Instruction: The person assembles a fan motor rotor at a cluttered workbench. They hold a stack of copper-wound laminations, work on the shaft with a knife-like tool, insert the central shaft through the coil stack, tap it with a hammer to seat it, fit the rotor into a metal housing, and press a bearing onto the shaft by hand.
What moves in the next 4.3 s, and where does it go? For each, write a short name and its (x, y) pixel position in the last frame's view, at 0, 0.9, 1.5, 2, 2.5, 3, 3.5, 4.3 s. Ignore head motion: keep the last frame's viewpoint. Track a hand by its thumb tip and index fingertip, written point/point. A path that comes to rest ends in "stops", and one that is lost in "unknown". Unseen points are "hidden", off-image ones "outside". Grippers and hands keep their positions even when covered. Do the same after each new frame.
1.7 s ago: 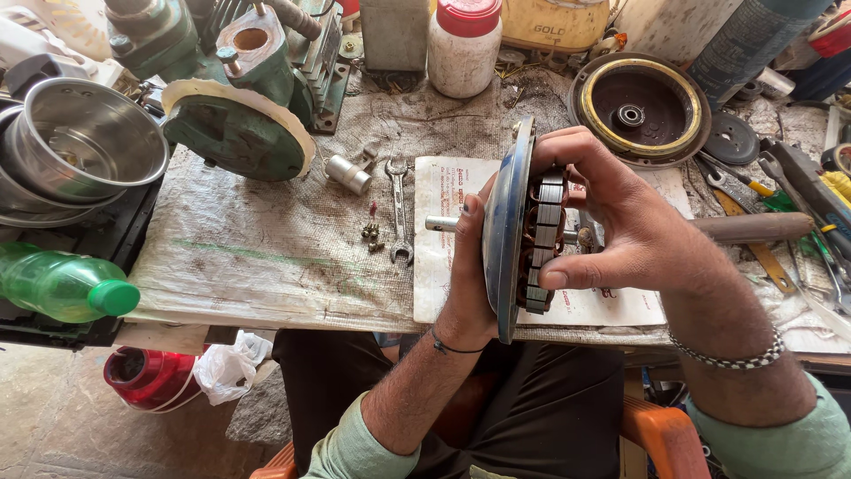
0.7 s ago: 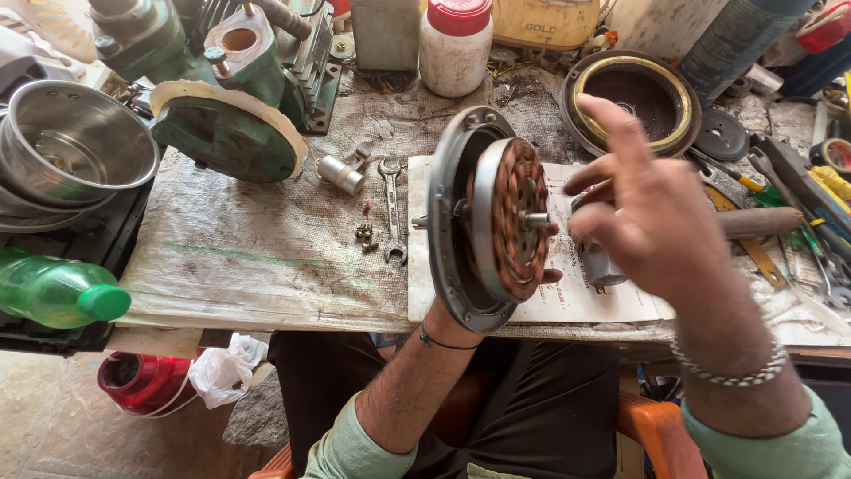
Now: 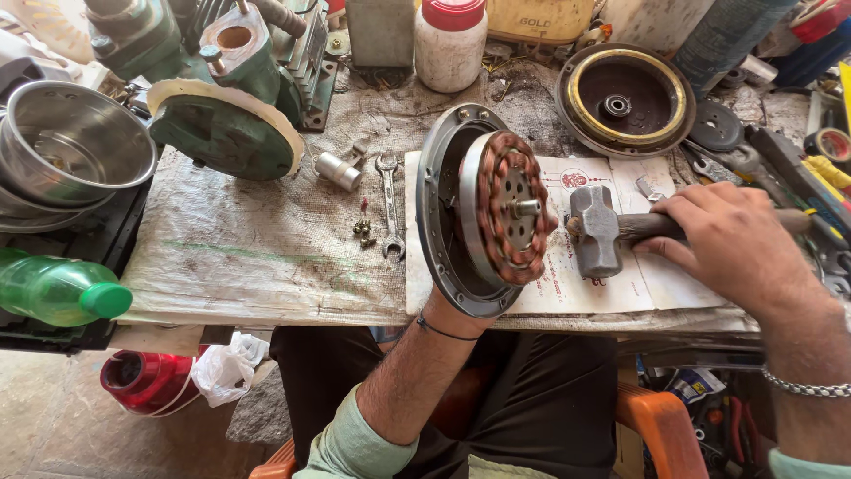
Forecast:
copper-wound stator with shaft: (505, 209) (497, 203) (494, 201) (482, 201) (489, 198) (506, 212) (501, 205) (500, 197)
blue motor cover with silver inside: (459, 212) (452, 211) (451, 208) (435, 209) (451, 210) (472, 218) (469, 215) (457, 213)
hammer with wooden handle: (658, 226) (637, 235) (713, 233) (692, 234) (672, 239) (617, 259) (622, 256) (690, 234)
left hand: (466, 194)/(522, 185) (421, 202)/(507, 181) (418, 195)/(507, 174) (435, 204)/(487, 176) (410, 197)/(492, 176) (427, 206)/(507, 187) (422, 205)/(506, 180) (406, 218)/(508, 180)
right hand: (646, 246)/(668, 210) (633, 271)/(610, 251) (697, 261)/(673, 232) (660, 265)/(641, 245) (635, 268)/(615, 245) (620, 280)/(599, 263) (623, 271)/(602, 263) (676, 257)/(693, 209)

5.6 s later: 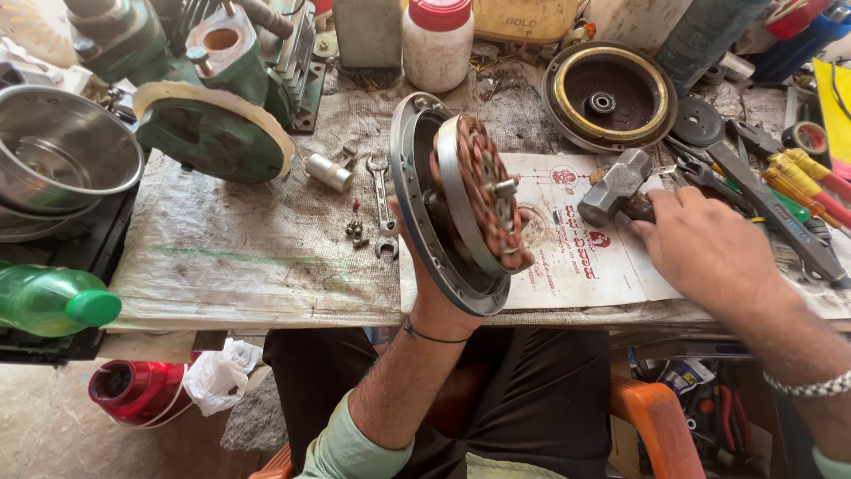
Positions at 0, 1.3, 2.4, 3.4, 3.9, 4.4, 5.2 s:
copper-wound stator with shaft: (479, 194) (526, 226) (598, 177) (529, 231) (457, 205) (469, 192) (527, 160)
blue motor cover with silver inside: (439, 206) (490, 221) (634, 147) (532, 233) (480, 190) (503, 181) (547, 150)
hammer with wooden handle: (658, 216) (730, 217) stops
large dark wrench with blue label: (769, 206) (769, 206) (769, 206) (769, 206) (769, 206) (782, 129) (769, 220)
left hand: (389, 207)/(495, 176) (432, 206)/(505, 174) (490, 261)/(491, 167) (463, 261)/(508, 208) (509, 226)/(415, 159) (538, 231)/(436, 127) (587, 198)/(484, 100)
right hand: (639, 228)/(662, 193) (518, 339)/(516, 132) (635, 215)/(608, 151) (676, 303)/(631, 262) (713, 223)/(728, 191) (748, 185)/(762, 168) (668, 247)/(690, 204)

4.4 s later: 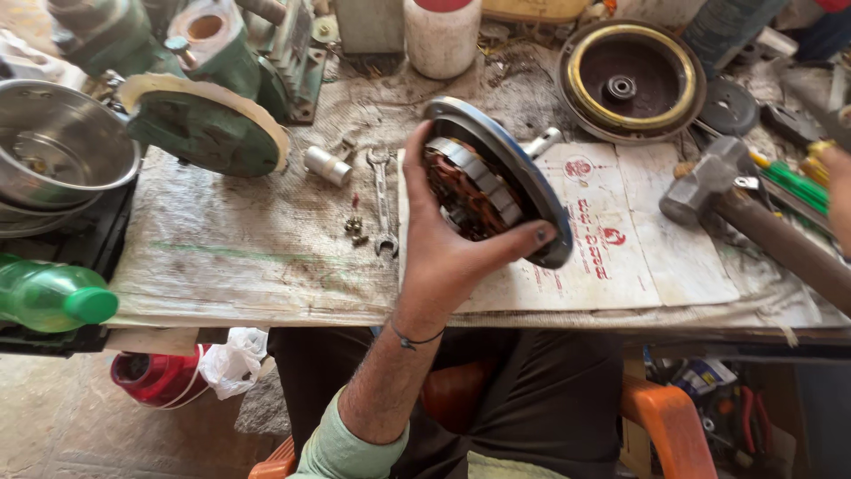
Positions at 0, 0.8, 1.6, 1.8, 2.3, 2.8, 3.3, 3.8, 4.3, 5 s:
copper-wound stator with shaft: (472, 186) (536, 151) (529, 132) (516, 115) (405, 155) (366, 205) (372, 225) (390, 215) stops
blue motor cover with silver inside: (508, 176) (558, 141) (578, 90) (575, 91) (575, 91) (530, 114) (410, 118) stops
large dark wrench with blue label: (827, 120) (699, 221) (667, 194) (768, 228) (778, 146) (766, 185) stops
dark maroon motor housing: (628, 82) (628, 82) (628, 82) (628, 82) (628, 82) (628, 82) (628, 82) (624, 83) (572, 190) (569, 199)
yellow metal rotor ring: (632, 77) (632, 77) (632, 77) (632, 77) (632, 77) (632, 77) (632, 77) (629, 76) (581, 186) (633, 118)
left hand: (545, 230)/(438, 117) (601, 193)/(491, 87) (589, 173)/(479, 62) (584, 156)/(463, 48) (456, 165)/(352, 92) (313, 226)/(328, 147) (306, 285)/(328, 153) (272, 256)/(365, 134) (266, 240)/(384, 134) (262, 253)/(376, 132)
right hand: (783, 176)/(800, 156) (688, 246)/(715, 201) (662, 232)/(686, 204) (728, 227)/(774, 203) (765, 147)/(791, 130) (569, 156)/(567, 141) (477, 156)/(476, 131) (594, 142)/(623, 113) (589, 263)/(590, 232) (649, 195)/(648, 178)

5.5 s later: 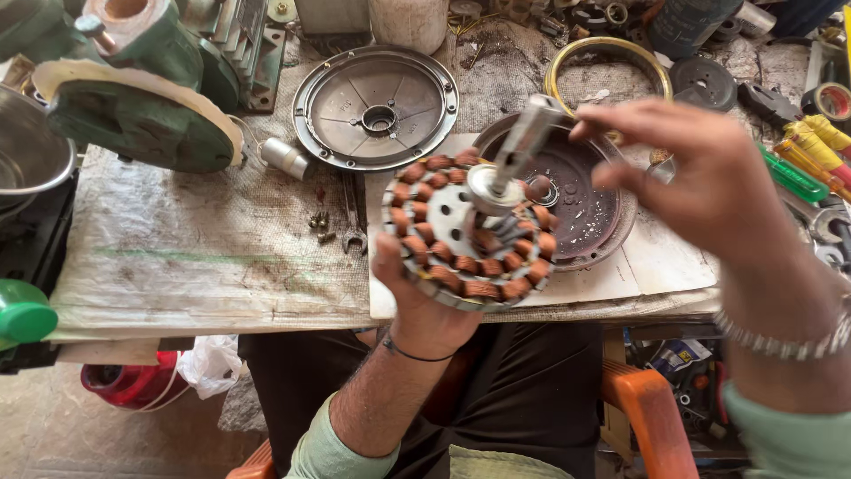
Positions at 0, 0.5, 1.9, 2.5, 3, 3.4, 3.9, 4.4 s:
copper-wound stator with shaft: (469, 230) (572, 200) (519, 220) stops
dark maroon motor housing: (552, 190) (552, 190) (552, 190) (523, 221) stops
left hand: (371, 232)/(478, 171) (497, 232)/(447, 170) (479, 307)/(467, 228) (527, 300)/(462, 149) (526, 297)/(460, 146) (523, 292)/(459, 144) (531, 299)/(469, 146) (530, 298)/(470, 144)
right hand: (602, 178)/(591, 116) (624, 142)/(625, 128) (555, 191)/(551, 152) (545, 198)/(553, 140) (546, 198)/(548, 161) (549, 184)/(547, 156) (541, 177)/(553, 147) (541, 182)/(552, 150)

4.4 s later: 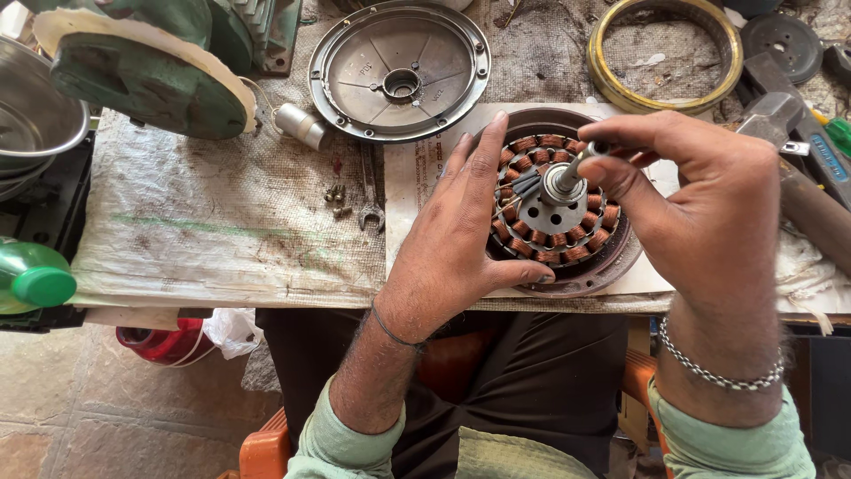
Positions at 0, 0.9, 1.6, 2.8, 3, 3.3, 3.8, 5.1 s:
left hand: (555, 285)/(501, 115) (548, 287)/(490, 117) (552, 280)/(492, 111) (534, 269)/(506, 165) (539, 266)/(501, 173) (540, 267)/(496, 164) (537, 264)/(494, 163) (531, 256)/(490, 131)
right hand: (579, 160)/(594, 123) (561, 182)/(573, 146) (567, 275)/(603, 128) (567, 270)/(632, 140) (571, 268)/(660, 142) (572, 267)/(664, 147) (567, 267)/(651, 150) (567, 243)/(603, 165)

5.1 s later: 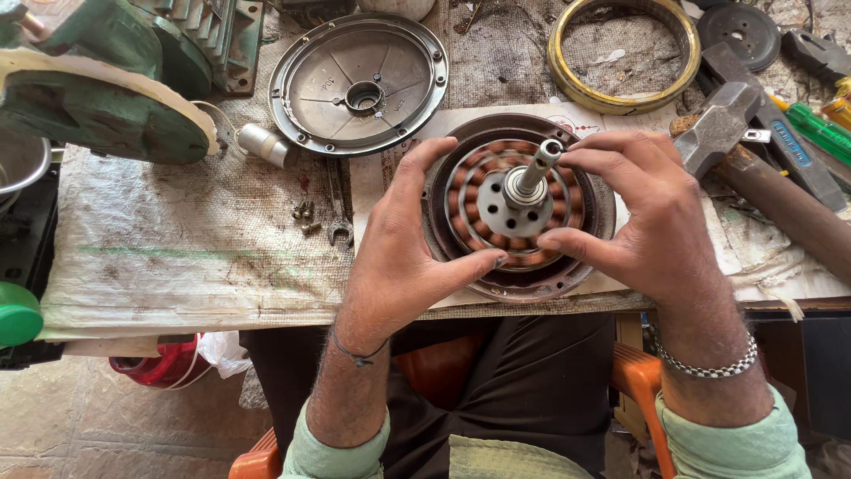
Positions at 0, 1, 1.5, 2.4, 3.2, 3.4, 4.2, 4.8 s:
yellow metal rotor ring: (624, 53) (624, 53) (624, 53) (624, 53) (624, 53) (624, 53) (630, 41) (621, 126)
left hand: (505, 259)/(454, 138) (486, 227)/(449, 132) (510, 267)/(455, 138) (512, 264)/(451, 133) (510, 256)/(453, 134) (517, 270)/(458, 134) (513, 260)/(466, 132) (444, 184)/(432, 114)
right hand: (542, 243)/(572, 163) (543, 252)/(577, 209) (532, 257)/(562, 165) (551, 216)/(561, 158) (586, 190)/(608, 195) (625, 155)/(638, 131) (645, 94)/(659, 80) (677, 216)/(681, 208)

